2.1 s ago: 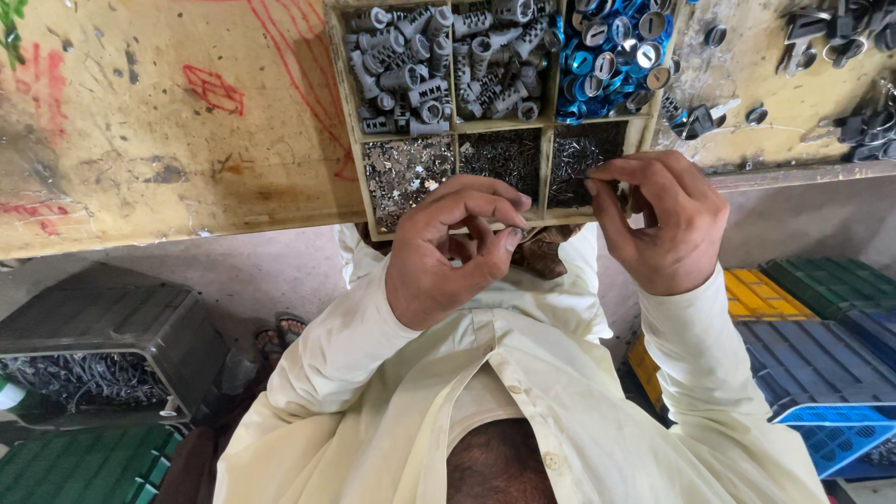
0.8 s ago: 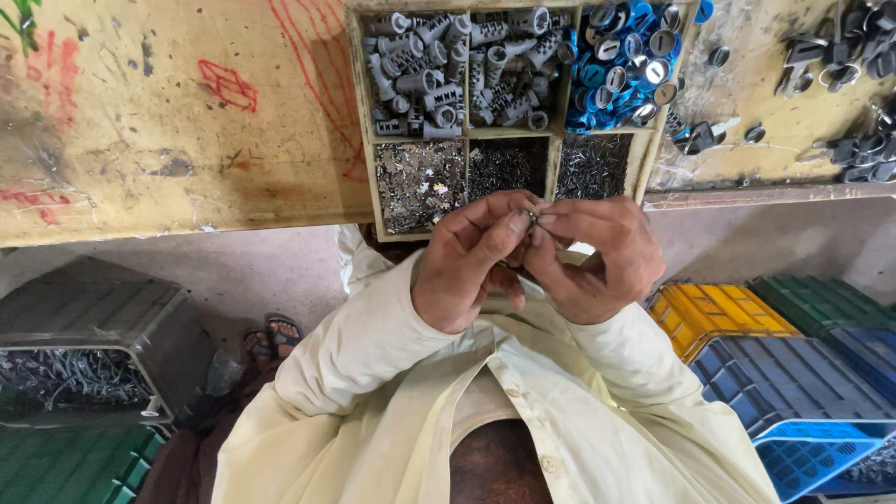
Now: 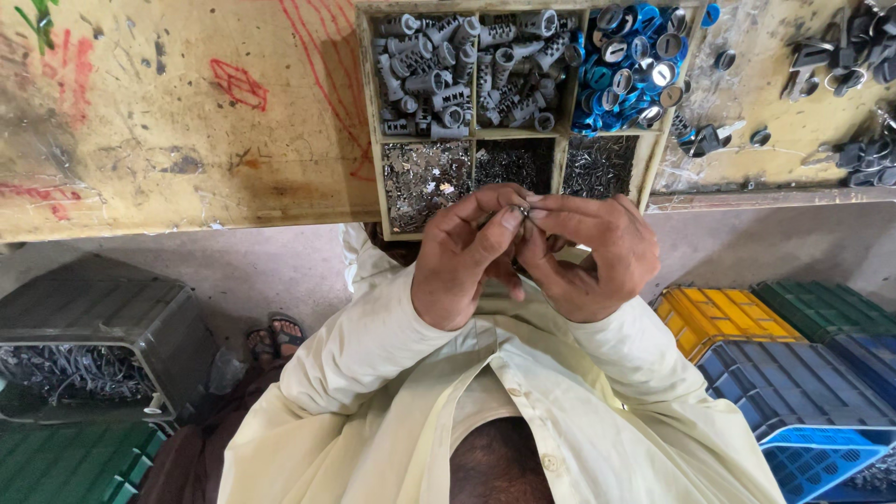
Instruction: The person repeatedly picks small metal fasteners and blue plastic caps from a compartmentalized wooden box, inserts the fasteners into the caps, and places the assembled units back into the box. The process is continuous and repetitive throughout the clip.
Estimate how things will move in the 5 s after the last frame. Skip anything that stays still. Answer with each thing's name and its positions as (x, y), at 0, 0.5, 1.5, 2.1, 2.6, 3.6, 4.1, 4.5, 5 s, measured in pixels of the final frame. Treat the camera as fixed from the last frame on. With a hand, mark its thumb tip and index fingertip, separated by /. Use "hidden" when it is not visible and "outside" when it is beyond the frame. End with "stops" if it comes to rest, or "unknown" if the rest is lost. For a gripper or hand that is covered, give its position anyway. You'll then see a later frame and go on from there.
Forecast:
grey lock cylinder: hidden hidden (523, 236) (520, 234) (518, 232) (535, 230) (522, 269) (533, 258) (534, 248)
blue lock cap: hidden hidden hidden hidden hidden (546, 221) (529, 274) (547, 261) (545, 251)
black-headed keys on a ring: (708, 139) (708, 139) (708, 139) (708, 139) (708, 139) (708, 139) (708, 139) (708, 139) (574, 227)
small metal lock shutter: (525, 210) (477, 241) (509, 234) hidden hidden hidden hidden hidden hidden
left hand: (509, 215)/(529, 201) (468, 251)/(478, 241) (502, 252)/(484, 233) (533, 259)/(537, 219) (514, 257)/(526, 228) (522, 250)/(535, 217) (517, 293)/(531, 274) (531, 277)/(544, 244) (527, 261)/(543, 235)
right hand: (529, 223)/(552, 219) (502, 270)/(492, 242) (541, 232)/(536, 215) (533, 234)/(567, 206) (637, 147)/(658, 133) (567, 227)/(581, 212) (547, 269)/(546, 262) (733, 145)/(731, 128) (625, 247)/(649, 226)

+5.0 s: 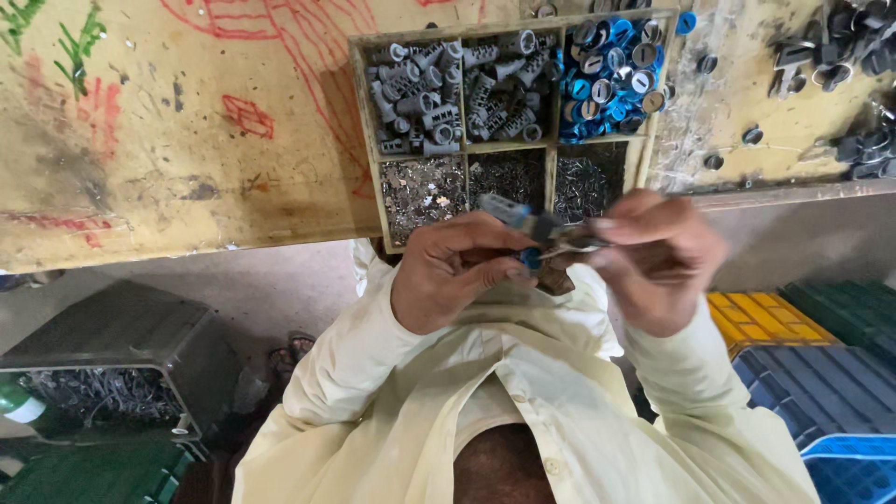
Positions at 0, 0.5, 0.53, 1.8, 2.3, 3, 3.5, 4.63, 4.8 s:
black-headed keys on a ring: (557, 234) (476, 258) (477, 263) hidden hidden hidden hidden hidden hidden
left hand: (514, 268)/(527, 243) (457, 276)/(434, 251) (456, 286)/(433, 255) (426, 225)/(420, 209) (452, 239)/(441, 206) (497, 237)/(505, 207) (495, 243)/(504, 221) (505, 250)/(505, 235) (504, 251)/(506, 235)
right hand: (605, 250)/(625, 228) (491, 282)/(500, 258) (499, 286)/(502, 263) (499, 224)/(497, 214) (526, 215)/(528, 208) (540, 218)/(530, 219) (526, 229)/(527, 224) (572, 204)/(576, 198) (584, 201)/(595, 192)

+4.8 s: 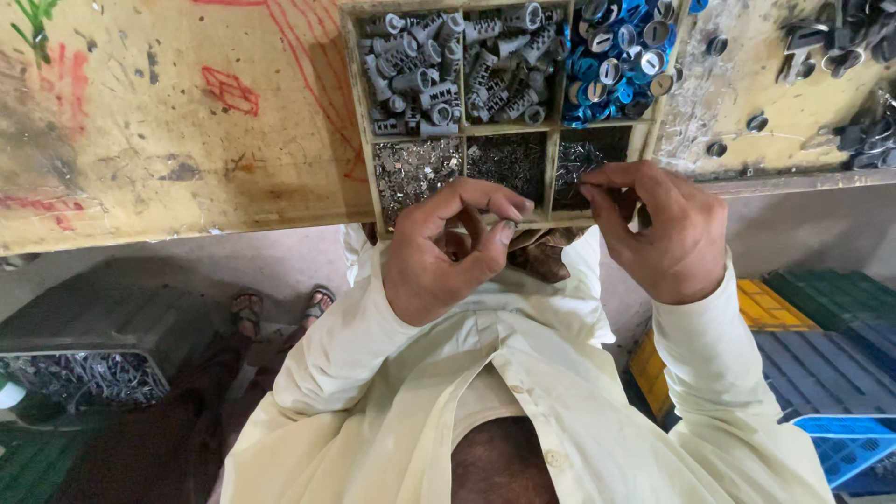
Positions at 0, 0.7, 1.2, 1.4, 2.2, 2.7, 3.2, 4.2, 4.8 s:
grey lock cylinder: hidden hidden hidden hidden hidden (507, 238) (493, 231) (492, 218) (534, 233)
small metal lock shutter: (515, 221) (545, 217) (523, 210) (506, 228) (465, 221) (489, 234) (481, 227) hidden hidden
left hand: (505, 238)/(507, 221) (526, 225)/(550, 221) (503, 220)/(523, 207) (494, 246)/(499, 233) (458, 234)/(457, 216) (478, 247)/(469, 233) (478, 248)/(458, 229) (490, 249)/(495, 221) (527, 255)/(543, 218)
right hand: (589, 186)/(601, 176) (554, 225)/(575, 223) (521, 220)/(545, 224) (506, 237)/(519, 225) (531, 131)/(542, 110) (519, 235)/(523, 215) (506, 228)/(500, 207) (643, 137)/(630, 138) (561, 234)/(582, 210)

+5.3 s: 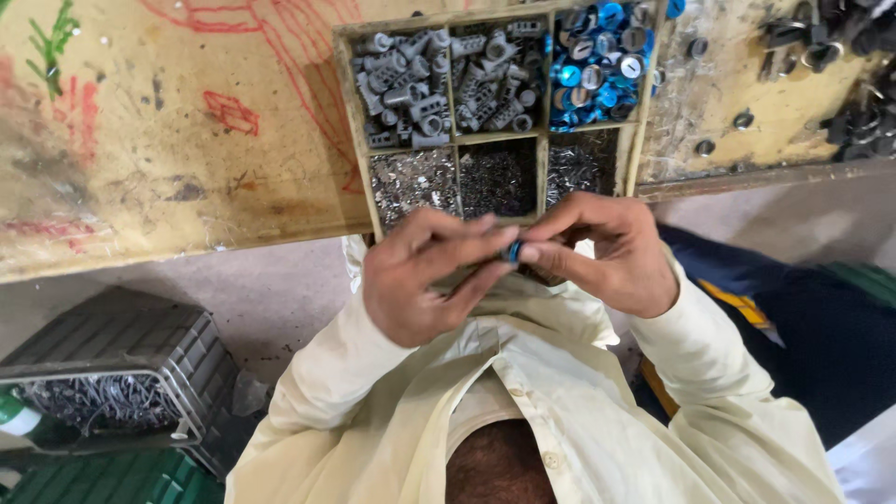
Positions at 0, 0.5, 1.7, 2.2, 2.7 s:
grey lock cylinder: (505, 252) (470, 274) (504, 239) (600, 190) (702, 138)
blue lock cap: (514, 252) (483, 279) (515, 237) (512, 254) (693, 129)
black-headed keys on a ring: hidden hidden (558, 207) (522, 233) (687, 92)
left hand: (501, 269)/(506, 239) (485, 302)/(484, 264) (494, 247)/(512, 226) (492, 262)/(503, 246) (420, 209)/(415, 198)
right hand: (535, 255)/(534, 245) (709, 72)/(724, 49) (555, 228)/(598, 202) (536, 258)/(564, 231) (690, 156)/(689, 129)

